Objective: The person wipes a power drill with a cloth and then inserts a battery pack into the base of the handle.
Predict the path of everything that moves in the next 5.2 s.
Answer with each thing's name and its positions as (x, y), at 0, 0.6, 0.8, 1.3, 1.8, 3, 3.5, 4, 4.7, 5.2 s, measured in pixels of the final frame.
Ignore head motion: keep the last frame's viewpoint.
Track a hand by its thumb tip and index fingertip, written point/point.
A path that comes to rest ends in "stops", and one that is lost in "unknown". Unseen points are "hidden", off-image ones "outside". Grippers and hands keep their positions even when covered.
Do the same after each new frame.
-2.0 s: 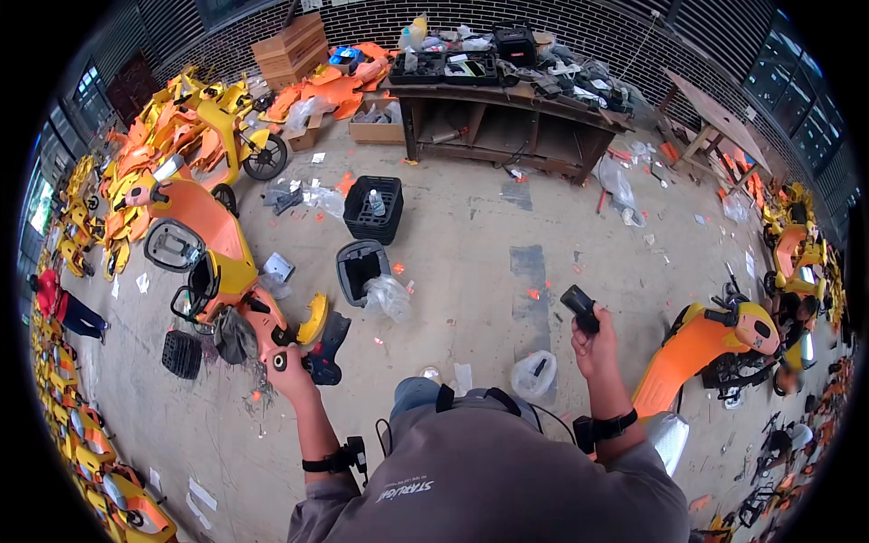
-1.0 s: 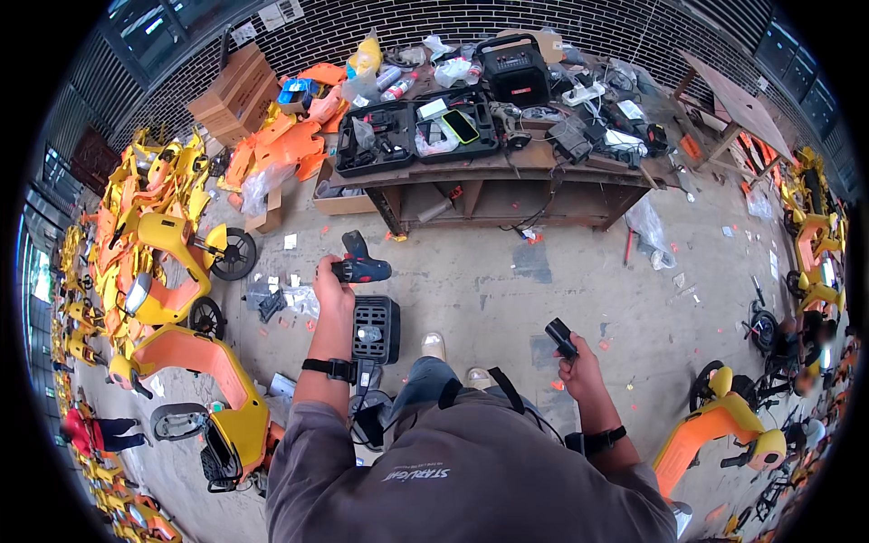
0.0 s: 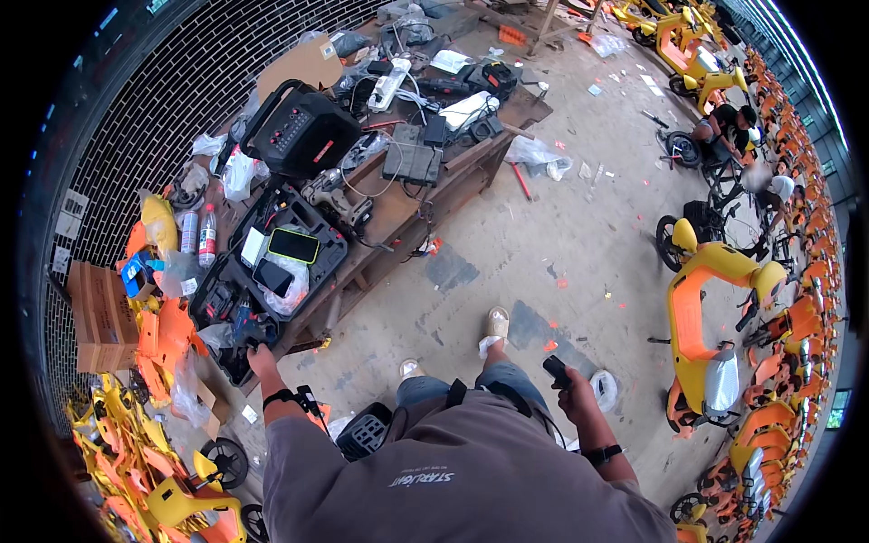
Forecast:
black cordless drill: (443, 90) (443, 90) (443, 90) (443, 90) (431, 79) (527, 73) (488, 123) (472, 116) (468, 92) (504, 115)
black battery pack: (558, 372) (577, 229) (584, 226) (623, 216) (614, 186) (575, 103) (547, 126) (462, 61) (460, 28) (547, 91)
white wiping cloth: (449, 61) (449, 61) (449, 61) (449, 61) (449, 61) (449, 61) (449, 61) (449, 61) (442, 19) (510, 96)
left hand: (261, 344)/(251, 344) (419, 217)/(418, 215) (435, 118)/(434, 119) (432, 95)/(417, 117) (427, 84)/(417, 96) (483, 86)/(485, 64) (445, 132)/(460, 120) (461, 119)/(454, 123) (491, 93)/(453, 103) (541, 126)/(480, 120)
right hand: (569, 369)/(562, 374) (586, 224)/(582, 233) (594, 220)/(590, 230) (632, 213)/(628, 221) (621, 180)/(619, 190) (580, 92)/(568, 98) (534, 106)/(537, 119) (454, 52)/(456, 58) (445, 18)/(451, 21) (536, 89)/(529, 87)

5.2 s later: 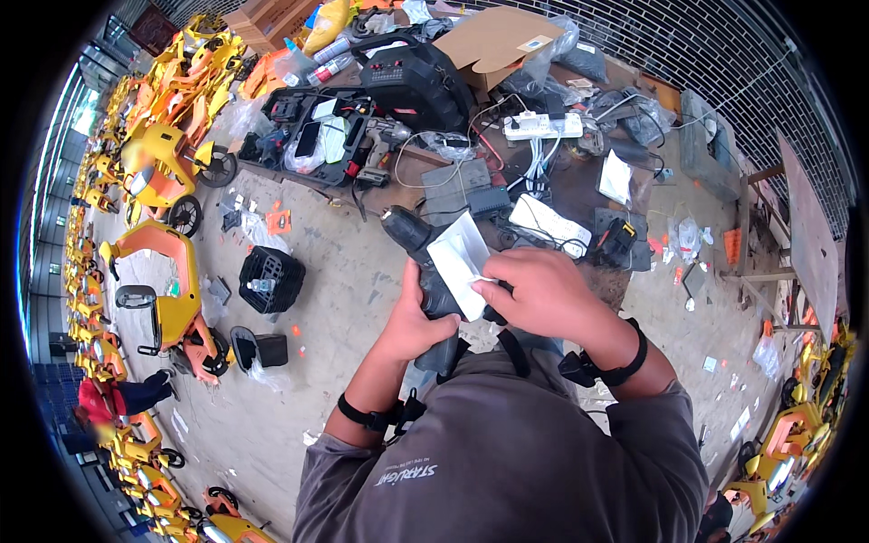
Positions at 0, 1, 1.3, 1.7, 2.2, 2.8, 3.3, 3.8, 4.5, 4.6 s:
black cordless drill: (426, 265) (348, 371) (329, 380) (338, 387) (348, 384) (351, 404) (373, 389) (370, 383) (352, 361) (354, 358)
black battery pack: (497, 311) (400, 369) (402, 375) (401, 394) (392, 399) (443, 404) (430, 401) (428, 390) (472, 353) (474, 354)
white wiping cloth: (460, 262) (371, 360) (365, 357) (366, 395) (356, 397) (408, 394) (386, 400) (382, 391) (455, 323) (457, 323)
left hand: (457, 318)/(433, 241) (377, 412)/(327, 346) (355, 413)/(307, 354) (371, 427)/(326, 363) (382, 417)/(330, 359) (367, 441)/(339, 370) (398, 429)/(363, 360) (393, 421)/(362, 351) (358, 393)/(347, 329) (360, 392)/(349, 328)
right hand: (482, 293)/(498, 284) (365, 362)/(371, 354) (359, 364)/(374, 353) (366, 392)/(385, 371) (356, 393)/(380, 371) (403, 388)/(422, 374) (391, 394)/(414, 377) (388, 384)/(413, 367) (474, 328)/(463, 307) (476, 328)/(465, 307)

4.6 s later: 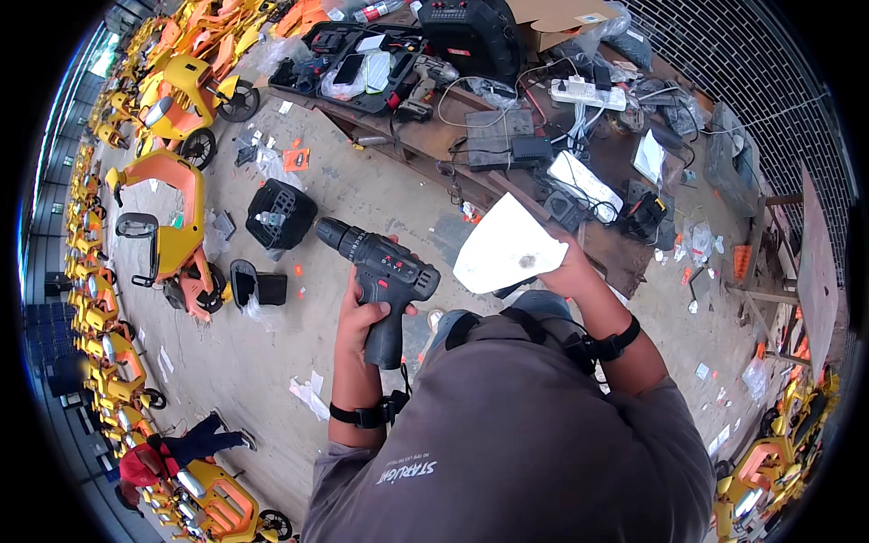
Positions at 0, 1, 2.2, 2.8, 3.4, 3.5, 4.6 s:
black cordless drill: (386, 271) (415, 263) (314, 262) (329, 268) (263, 314) (259, 324) (276, 299)
black battery pack: (512, 288) (568, 211) (447, 261) (420, 302) (428, 285) (426, 282) (400, 306)
white wiping cloth: (506, 246) (607, 170) stops
left hand: (388, 309)/(383, 240) (439, 282)/(412, 238) (311, 262)/(320, 238) (311, 276)/(328, 232) (313, 321)/(273, 251) (318, 328)/(268, 257) (292, 308)/(276, 251)
right hand: (518, 260)/(510, 236) (574, 190)/(560, 189) (457, 228)/(446, 242) (442, 320)/(440, 281) (437, 257)/(434, 251) (439, 252)/(436, 248) (398, 320)/(411, 276)

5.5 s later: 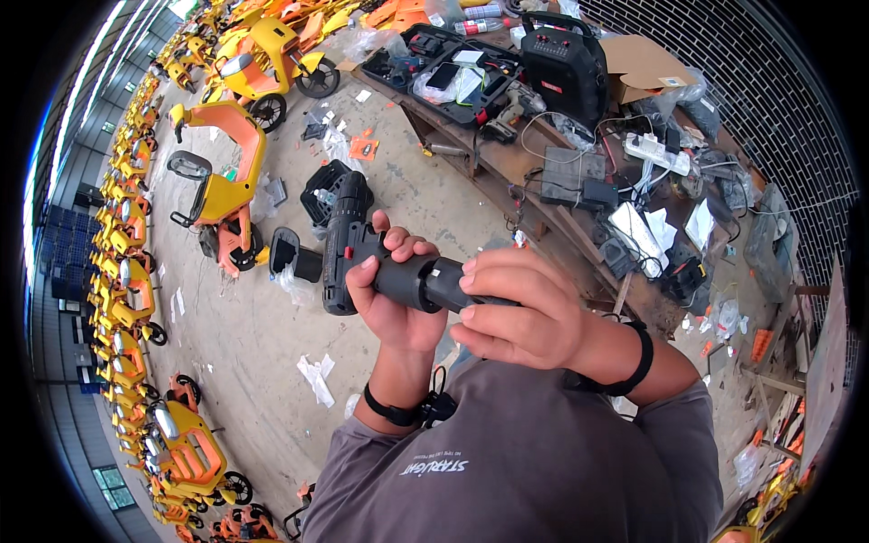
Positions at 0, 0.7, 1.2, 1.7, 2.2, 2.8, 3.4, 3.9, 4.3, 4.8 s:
blue and black cordless drill: (409, 65) (409, 65) (409, 65) (409, 65) (409, 65) (409, 65) (409, 65) (411, 66) (437, 60) (434, 62)
black cordless drill: (356, 252) (327, 260) (310, 323) (281, 272) (283, 166) (288, 115) (278, 131) (270, 129) (277, 128) (274, 123)
black battery pack: (459, 288) (445, 265) (528, 243) (478, 167) (522, 176) (533, 181) (510, 146) hidden hidden hidden
left hand: (370, 260)/(380, 216) (348, 264)/(348, 226) (314, 317)/(321, 305) (284, 267)/(290, 261) (290, 166)/(301, 162) (293, 117)/(303, 116) (282, 131)/(293, 129) (274, 129)/(284, 127) (282, 127)/(291, 127) (281, 122)/(290, 123)
right hand: (460, 331)/(472, 314) (460, 243)/(462, 239) (545, 230)/(526, 239) (482, 175)/(484, 173) (509, 177)/(532, 172) (519, 184)/(536, 186) (461, 170)/(461, 170) (404, 82)/(427, 85) (441, 75)/(457, 66) (407, 98)/(422, 98)

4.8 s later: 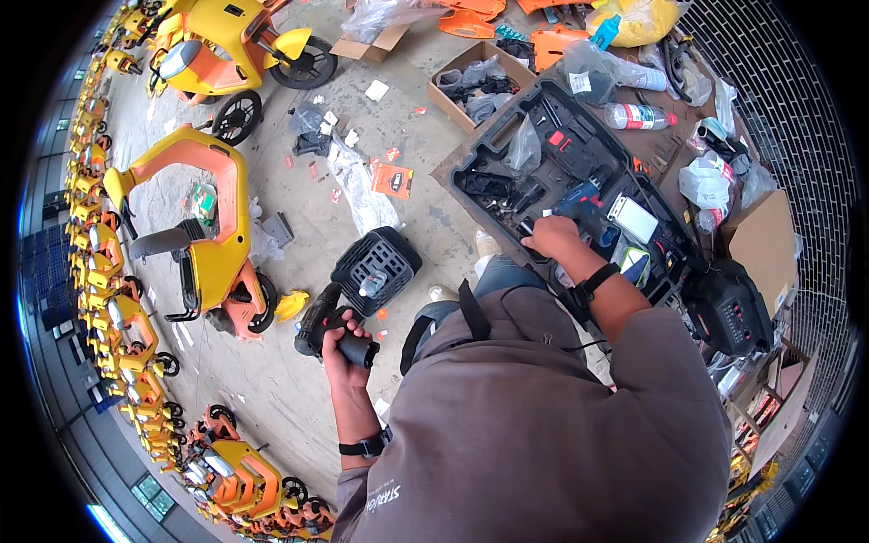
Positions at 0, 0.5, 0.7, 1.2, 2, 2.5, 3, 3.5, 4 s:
black cordless drill: (324, 327) (242, 344) (220, 371) (208, 419) (219, 399) (236, 363) (241, 345) (245, 325) (241, 342)
black battery pack with ribbed clip: (530, 229) (396, 306) (315, 378) (297, 410) (350, 341) (312, 369) (348, 360) (367, 349) (386, 356)
left hand: (341, 329)/(349, 312) (254, 356)/(241, 314) (234, 383)/(210, 337) (240, 427)/(197, 391) (280, 402)/(234, 363) (292, 366)/(266, 347) (301, 362)/(275, 326) (296, 347)/(274, 301) (318, 364)/(286, 325)
right hand: (528, 243)/(544, 236) (405, 280)/(387, 286) (316, 337)/(308, 371) (287, 378)/(292, 411) (331, 270)/(317, 295) (363, 252)/(359, 266) (345, 352)/(339, 322) (364, 374)/(362, 311) (380, 352)/(372, 330)

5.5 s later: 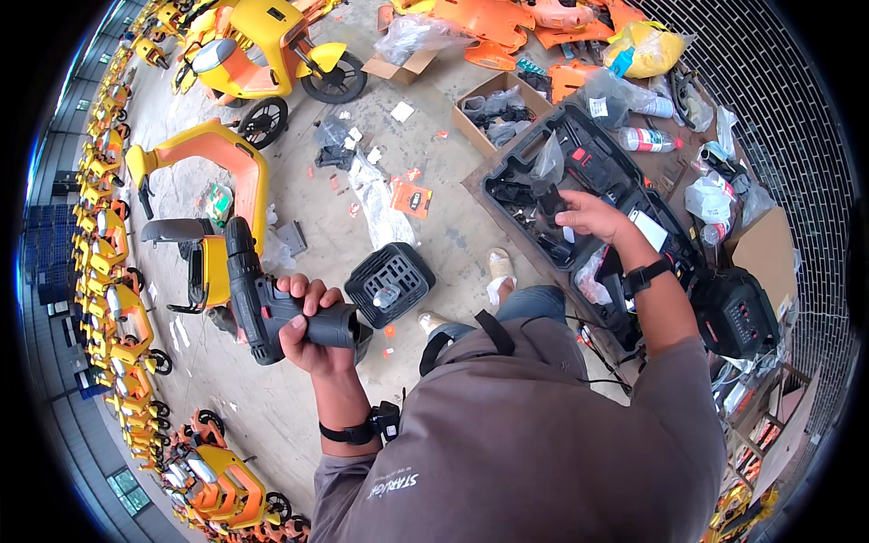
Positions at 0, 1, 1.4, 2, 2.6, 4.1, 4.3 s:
black cordless drill: (267, 304) (204, 353) (197, 359) (194, 350) (200, 352) (277, 282) (365, 267)
black battery pack with ribbed clip: (550, 204) (327, 333) (308, 353) (311, 342) (314, 336) hidden (282, 326)
left hand: (302, 322)/(283, 286) (239, 360)/(210, 318) (229, 369)/(203, 329) (232, 357)/(207, 315) (243, 358)/(211, 313) (325, 307)/(308, 281) (339, 288)/(330, 276)
right hand: (560, 223)/(544, 203) (335, 363)/(329, 315) (314, 382)/(315, 340) (316, 365)/(316, 327) (327, 284)/(324, 251) (435, 236)/(428, 244) (515, 206)/(509, 212)

